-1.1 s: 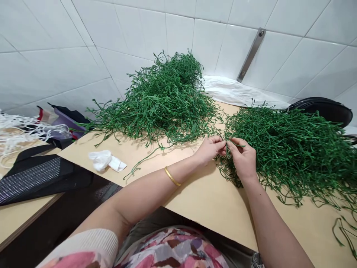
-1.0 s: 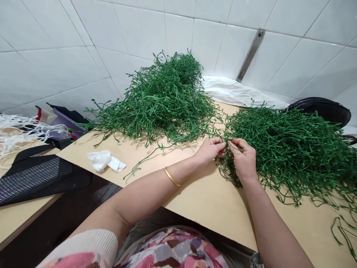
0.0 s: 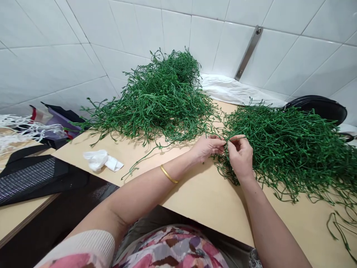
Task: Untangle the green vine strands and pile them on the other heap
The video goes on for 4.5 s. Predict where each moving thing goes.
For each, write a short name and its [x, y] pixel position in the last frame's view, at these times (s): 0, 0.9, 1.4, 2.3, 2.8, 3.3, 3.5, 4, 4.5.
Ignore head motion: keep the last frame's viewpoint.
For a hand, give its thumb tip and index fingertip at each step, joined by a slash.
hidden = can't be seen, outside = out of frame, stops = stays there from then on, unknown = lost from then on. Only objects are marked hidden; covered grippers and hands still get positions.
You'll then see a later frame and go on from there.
small bunch of green vine strands: [223, 141] [220, 142] [224, 143] [228, 147] [230, 148] [225, 144] [223, 144] [218, 141] [219, 143]
left hand: [226, 143]/[223, 142] [222, 139]/[220, 140] [225, 144]/[221, 141] [231, 148]/[229, 151] [230, 146]/[228, 150] [223, 140]/[225, 146] [223, 140]/[223, 146] [221, 138]/[219, 140] [223, 144]/[219, 144]
right hand: [229, 142]/[230, 141] [224, 144]/[224, 140] [230, 139]/[230, 141] [234, 142]/[233, 145] [241, 135]/[245, 136] [235, 142]/[234, 141] [230, 142]/[227, 145] [224, 144]/[220, 146] [229, 142]/[227, 149]

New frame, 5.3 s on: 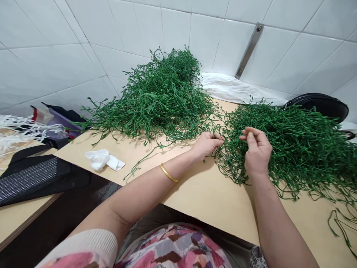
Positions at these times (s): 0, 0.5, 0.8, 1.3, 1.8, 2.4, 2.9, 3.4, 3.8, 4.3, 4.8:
small bunch of green vine strands: [218, 139] [222, 142] [225, 142] [222, 143] [224, 142] [221, 141] [226, 144] [222, 145] [221, 146] [224, 145] [220, 148]
left hand: [225, 142]/[223, 142] [227, 143]/[223, 143] [230, 146]/[225, 146] [231, 149]/[226, 150] [229, 142]/[225, 142] [225, 138]/[223, 141] [232, 143]/[228, 147] [232, 145]/[228, 151] [233, 149]/[229, 153] [234, 147]/[226, 151] [230, 159]/[229, 158]
right hand: [251, 134]/[245, 130] [228, 146]/[224, 138] [234, 141]/[226, 136] [227, 141]/[225, 144] [243, 133]/[246, 133] [223, 143]/[220, 135] [233, 136]/[229, 143] [242, 135]/[246, 131] [243, 137]/[250, 127] [253, 132]/[255, 124] [223, 146]/[219, 145]

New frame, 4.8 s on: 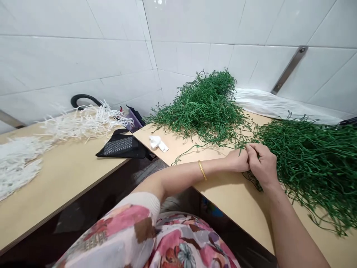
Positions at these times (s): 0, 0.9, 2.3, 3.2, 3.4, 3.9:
left hand: [255, 164]/[254, 163] [201, 134]/[203, 134] [219, 139]/[218, 136] [179, 135]/[180, 137] [181, 130]/[181, 132] [219, 144]/[223, 141]
right hand: [249, 148]/[245, 148] [288, 149]/[282, 156] unknown

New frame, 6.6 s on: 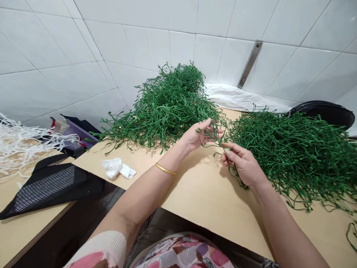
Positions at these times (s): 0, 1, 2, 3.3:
tangled clump of green vine strands: [212, 136] [215, 137] [226, 152] [234, 156]
left hand: [211, 119]/[217, 124] [210, 125]/[215, 124] [230, 151]/[230, 139] [231, 153]/[234, 149]
right hand: [226, 151]/[222, 147] [242, 142]/[226, 145] [238, 146]/[238, 149] [239, 147]/[238, 149]

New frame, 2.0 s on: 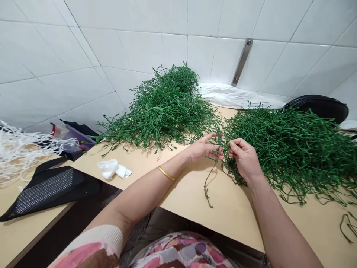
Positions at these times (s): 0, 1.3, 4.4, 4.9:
tangled clump of green vine strands: [218, 149] [226, 153] [217, 149] [218, 151]
left hand: [222, 148]/[223, 136] [223, 150]/[226, 146] [219, 142]/[211, 142] [220, 148]/[213, 147]
right hand: [229, 143]/[230, 146] [230, 144]/[230, 146] [241, 152]/[238, 154] [224, 144]/[224, 145]

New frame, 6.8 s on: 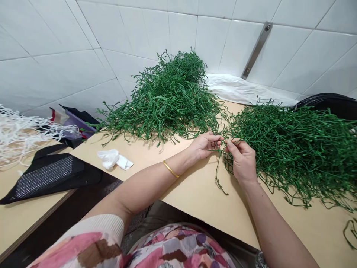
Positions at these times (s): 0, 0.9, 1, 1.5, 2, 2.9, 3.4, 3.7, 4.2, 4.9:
tangled clump of green vine strands: [222, 146] [223, 148] [222, 147] [222, 148] [213, 146] [221, 151] [223, 153] [221, 149] [213, 144] [220, 148]
left hand: [221, 139]/[216, 136] [223, 140]/[222, 139] [222, 139]/[221, 138] [226, 141]/[220, 141] [222, 132]/[215, 135] [229, 148]/[225, 145] [233, 147]/[227, 148] [230, 146]/[227, 144] [221, 129]/[228, 136] [224, 139]/[220, 137]
right hand: [229, 142]/[228, 143] [231, 141]/[233, 144] [230, 142]/[232, 142] [228, 143]/[226, 146] [226, 149]/[223, 155] [230, 144]/[229, 141] [234, 139]/[237, 148] [239, 139]/[241, 148] [261, 138]/[261, 135] [222, 149]/[227, 139]

